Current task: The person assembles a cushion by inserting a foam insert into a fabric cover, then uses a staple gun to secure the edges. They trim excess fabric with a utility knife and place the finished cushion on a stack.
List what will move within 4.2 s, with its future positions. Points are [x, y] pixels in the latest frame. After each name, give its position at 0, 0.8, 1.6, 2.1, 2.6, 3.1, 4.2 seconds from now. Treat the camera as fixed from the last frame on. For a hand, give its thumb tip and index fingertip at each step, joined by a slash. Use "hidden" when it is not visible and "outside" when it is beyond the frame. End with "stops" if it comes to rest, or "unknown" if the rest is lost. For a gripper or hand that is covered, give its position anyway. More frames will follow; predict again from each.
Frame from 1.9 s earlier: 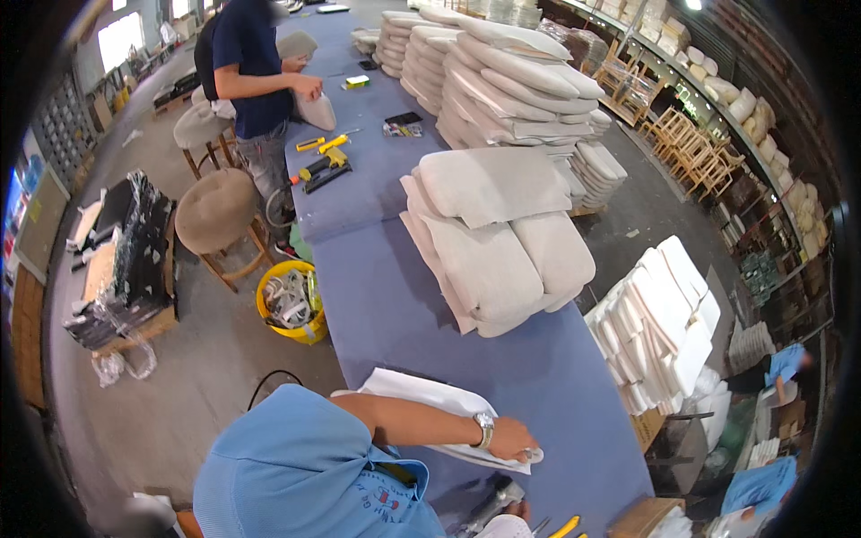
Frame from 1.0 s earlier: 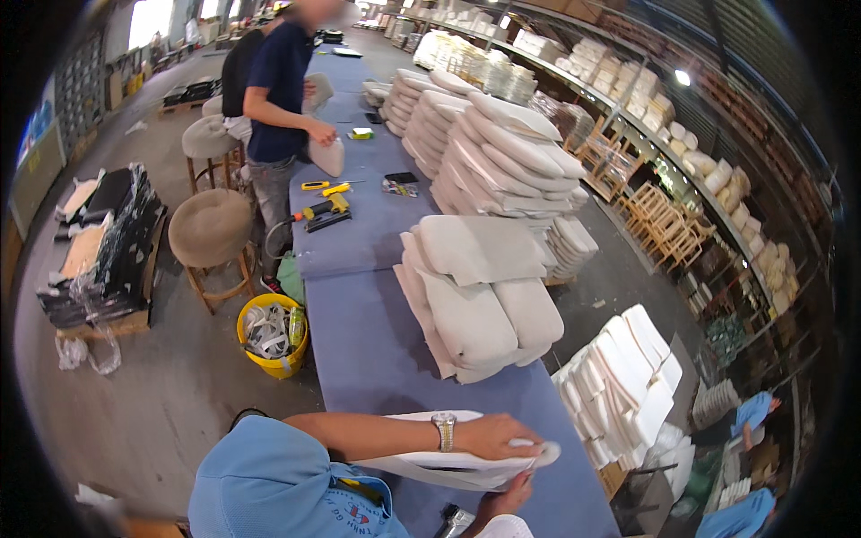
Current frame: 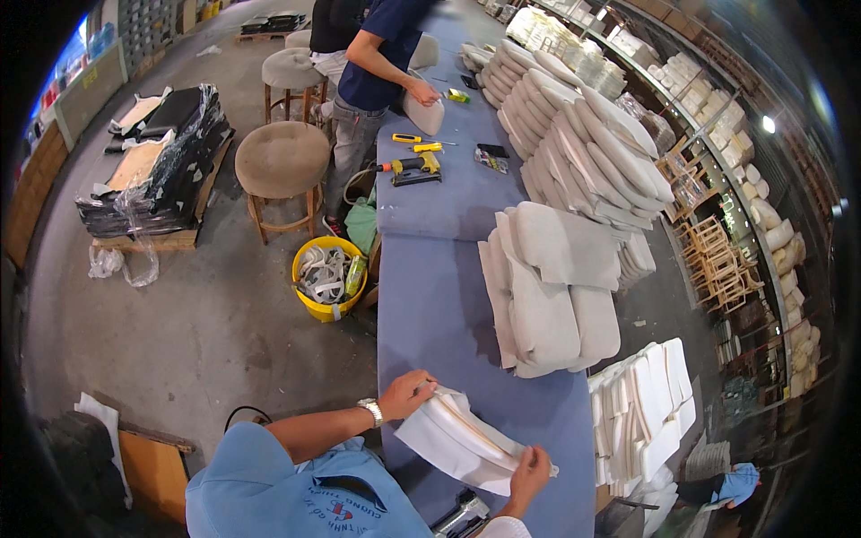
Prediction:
red and white scissors: outside outside outside [500, 525] [459, 455] [453, 446] [456, 441]
left hand: [432, 387]/[434, 385] [399, 407]/[399, 400] [392, 386]/[399, 370] [419, 415]/[425, 400] [418, 412]/[418, 406] [415, 412]/[414, 404] [423, 398]/[417, 392]
right hand: [527, 451]/[532, 449] [553, 469]/[553, 461] outside [476, 519]/[498, 501] [447, 476]/[467, 451] [440, 462]/[456, 439] [443, 456]/[458, 433]

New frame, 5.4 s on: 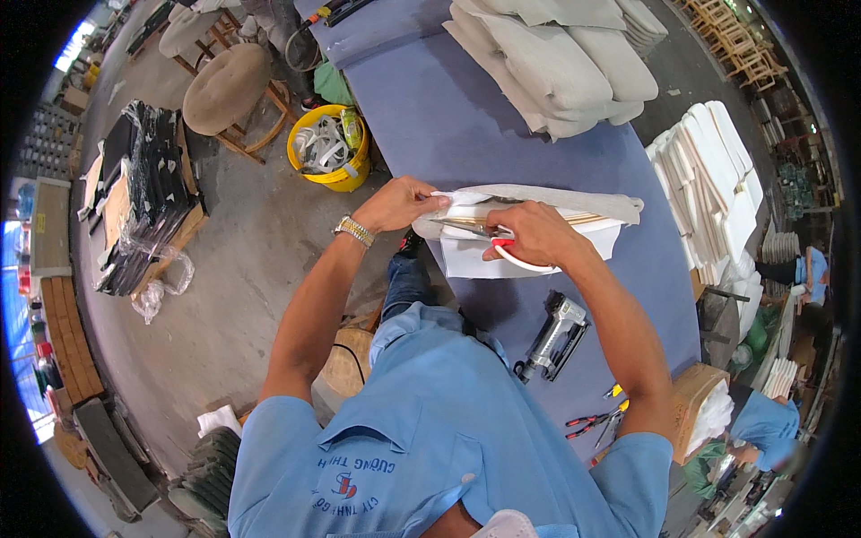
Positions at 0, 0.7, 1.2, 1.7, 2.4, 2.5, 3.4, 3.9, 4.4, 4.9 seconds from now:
beige fabric-covered cushion: [525, 222] [529, 222] [528, 224] [530, 227] [543, 240] [544, 232] [537, 206] [529, 203] [528, 228] [521, 225]
red and white scissors: [494, 238] [496, 237] [556, 257] [590, 381] stops
silver pneumatic staple gun: [556, 335] [556, 335] [556, 335] [556, 335] [556, 335] [556, 335] [556, 335] [556, 335] [556, 335] [572, 324]
left hand: [447, 202]/[443, 206] [448, 201]/[443, 206] [442, 198]/[438, 209] [435, 192]/[440, 210] [432, 209]/[437, 227] [435, 197]/[445, 215] [481, 181]/[489, 178] [452, 151]/[454, 161] [433, 163]/[450, 173] [410, 150]/[435, 157]
right hand: [486, 260]/[493, 232] [488, 266]/[500, 231] [548, 275]/[557, 244] [593, 369]/[610, 357] [469, 224]/[473, 221] [500, 225]/[504, 221] [373, 154]/[387, 130] unknown

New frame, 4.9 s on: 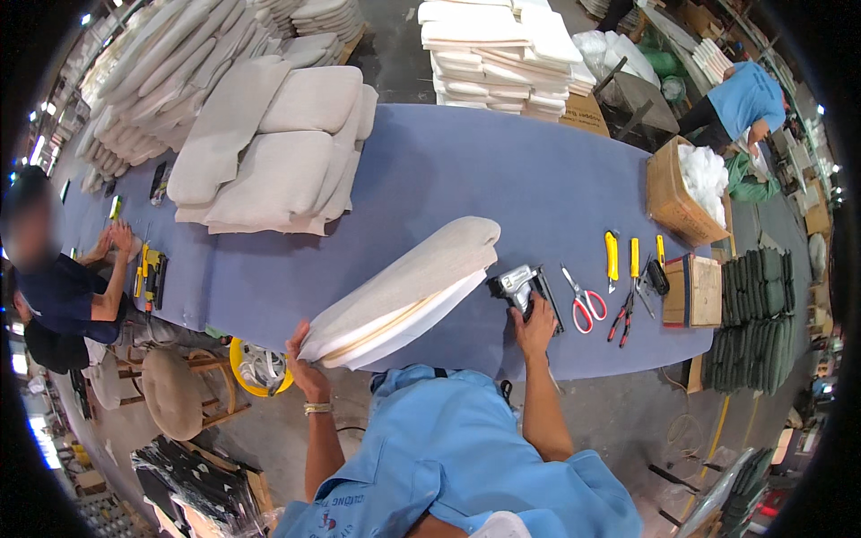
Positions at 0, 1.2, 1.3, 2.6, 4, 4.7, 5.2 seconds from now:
beige fabric-covered cushion: [404, 293] [445, 249] [434, 246] [432, 321] [446, 305] [356, 267] [369, 277]
silver pneumatic staple gun: [525, 292] [555, 284] stops
left hand: [286, 348]/[307, 326] [408, 230]/[408, 213] [409, 245]/[415, 232] [465, 270]/[449, 230] [471, 276]/[465, 230] [306, 283]/[283, 240] [331, 227]/[307, 213]
right hand: [513, 312]/[535, 294] [455, 358]/[479, 303] [445, 355]/[467, 302] [484, 218]/[463, 224] [505, 238]/[497, 233] [414, 257]/[418, 225] [387, 311]/[401, 279]

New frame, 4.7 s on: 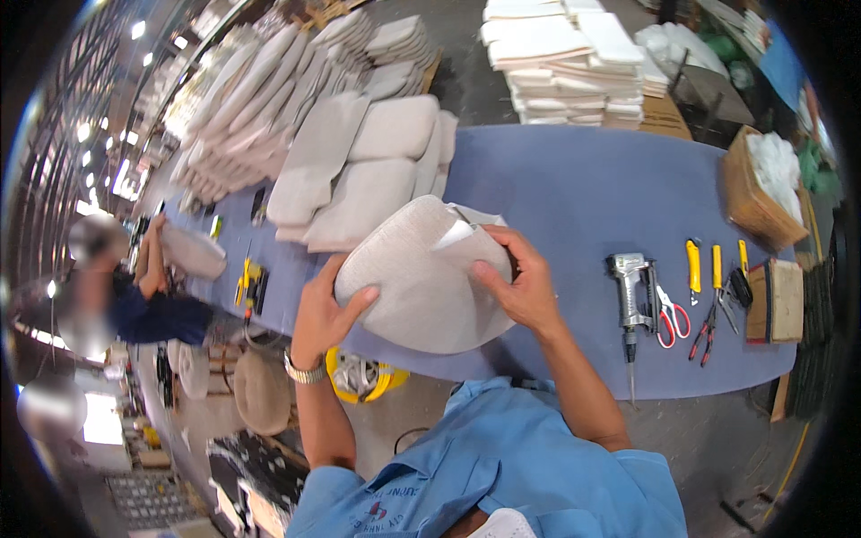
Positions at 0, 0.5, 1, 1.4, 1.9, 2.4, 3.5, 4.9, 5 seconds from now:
beige fabric-covered cushion: [424, 276] [432, 283] [433, 277] [448, 286] [440, 304] [459, 286] [486, 269] [450, 254] [467, 252]
yellow and blue handled tool: [717, 266] [717, 266] [717, 266] [717, 266] [717, 266] [717, 266] [717, 266] [731, 176] [671, 212]
left hand: [380, 289]/[362, 254] [397, 241]/[381, 231] [413, 233]/[404, 223] [431, 251]/[424, 228] [447, 287]/[448, 245] [379, 252]/[379, 225] [450, 325]/[427, 294] [454, 292]/[413, 252] [473, 294]/[430, 250]
right hand: [476, 265]/[479, 237] [447, 313]/[460, 284] [459, 277]/[471, 276] [482, 264]/[488, 276] [469, 269]/[474, 281] [510, 278]/[511, 294] [540, 208]/[542, 205] [733, 189]/[736, 172] [689, 216]/[688, 187]

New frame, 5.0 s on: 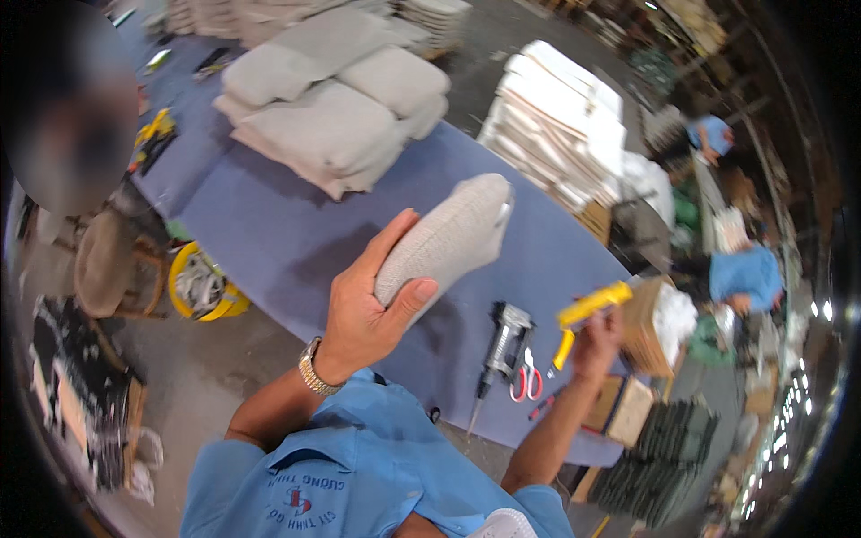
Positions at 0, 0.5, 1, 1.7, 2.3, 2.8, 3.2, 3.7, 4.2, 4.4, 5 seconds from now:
beige fabric-covered cushion: [448, 242] [448, 274] [465, 266] [463, 281] [369, 283] [356, 277] [350, 253] [355, 276] [356, 286] [356, 288] [359, 278]
yellow and blue handled tool: [595, 304] [540, 247] [613, 265] [541, 360] [511, 393] stops
left hand: [431, 283]/[411, 218] [470, 313]/[457, 251] [446, 322]/[427, 253] [393, 250]/[410, 258] [294, 310]/[315, 304] [293, 301]/[319, 294] [274, 299]/[304, 301] [314, 343]/[295, 305] [328, 354]/[323, 327] [330, 358]/[325, 329] [331, 347]/[304, 309]
right hand: [604, 315]/[614, 294] [608, 232]/[585, 205] [595, 270]/[588, 249] [552, 365]/[528, 334] [359, 335]/[361, 315] [336, 341]/[333, 337] [306, 311]/[304, 306] [324, 334]/[327, 335] [330, 320]/[336, 353] [327, 326]/[337, 358] [329, 322]/[345, 349]

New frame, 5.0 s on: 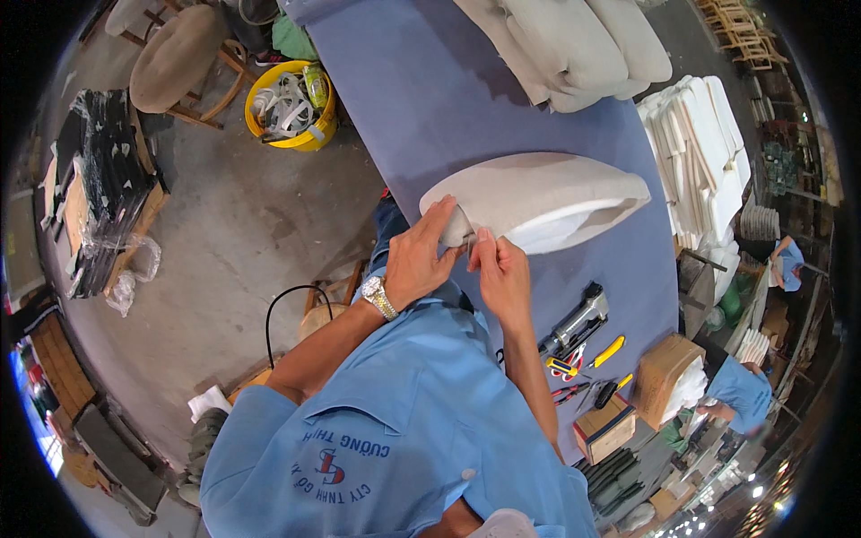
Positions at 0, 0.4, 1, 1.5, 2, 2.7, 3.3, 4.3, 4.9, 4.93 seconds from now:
beige fabric-covered cushion: [534, 202] [539, 183] [540, 172] [535, 167] [536, 176] [542, 190] [534, 185] [531, 184] [540, 170] [540, 170]
silver pneumatic staple gun: [576, 321] [576, 321] [576, 321] [576, 321] [576, 321] [564, 304] [553, 288] [489, 282] [467, 240] [467, 242]
left hand: [455, 250]/[451, 197] [439, 228]/[452, 176] [425, 206]/[443, 166] [436, 192]/[429, 162] [441, 201]/[438, 164] [482, 209]/[476, 170] [466, 222]/[464, 176] [441, 238]/[467, 177] [429, 203]/[448, 154] [427, 202]/[449, 154]
right hand: [481, 230]/[476, 263] [467, 210]/[460, 237] [451, 190]/[445, 218] [443, 194]/[433, 211] [448, 206]/[439, 223] [582, 259]/[582, 256] [532, 297]/[551, 281] [466, 291]/[475, 264] [455, 259]/[467, 226] [455, 260]/[468, 227]

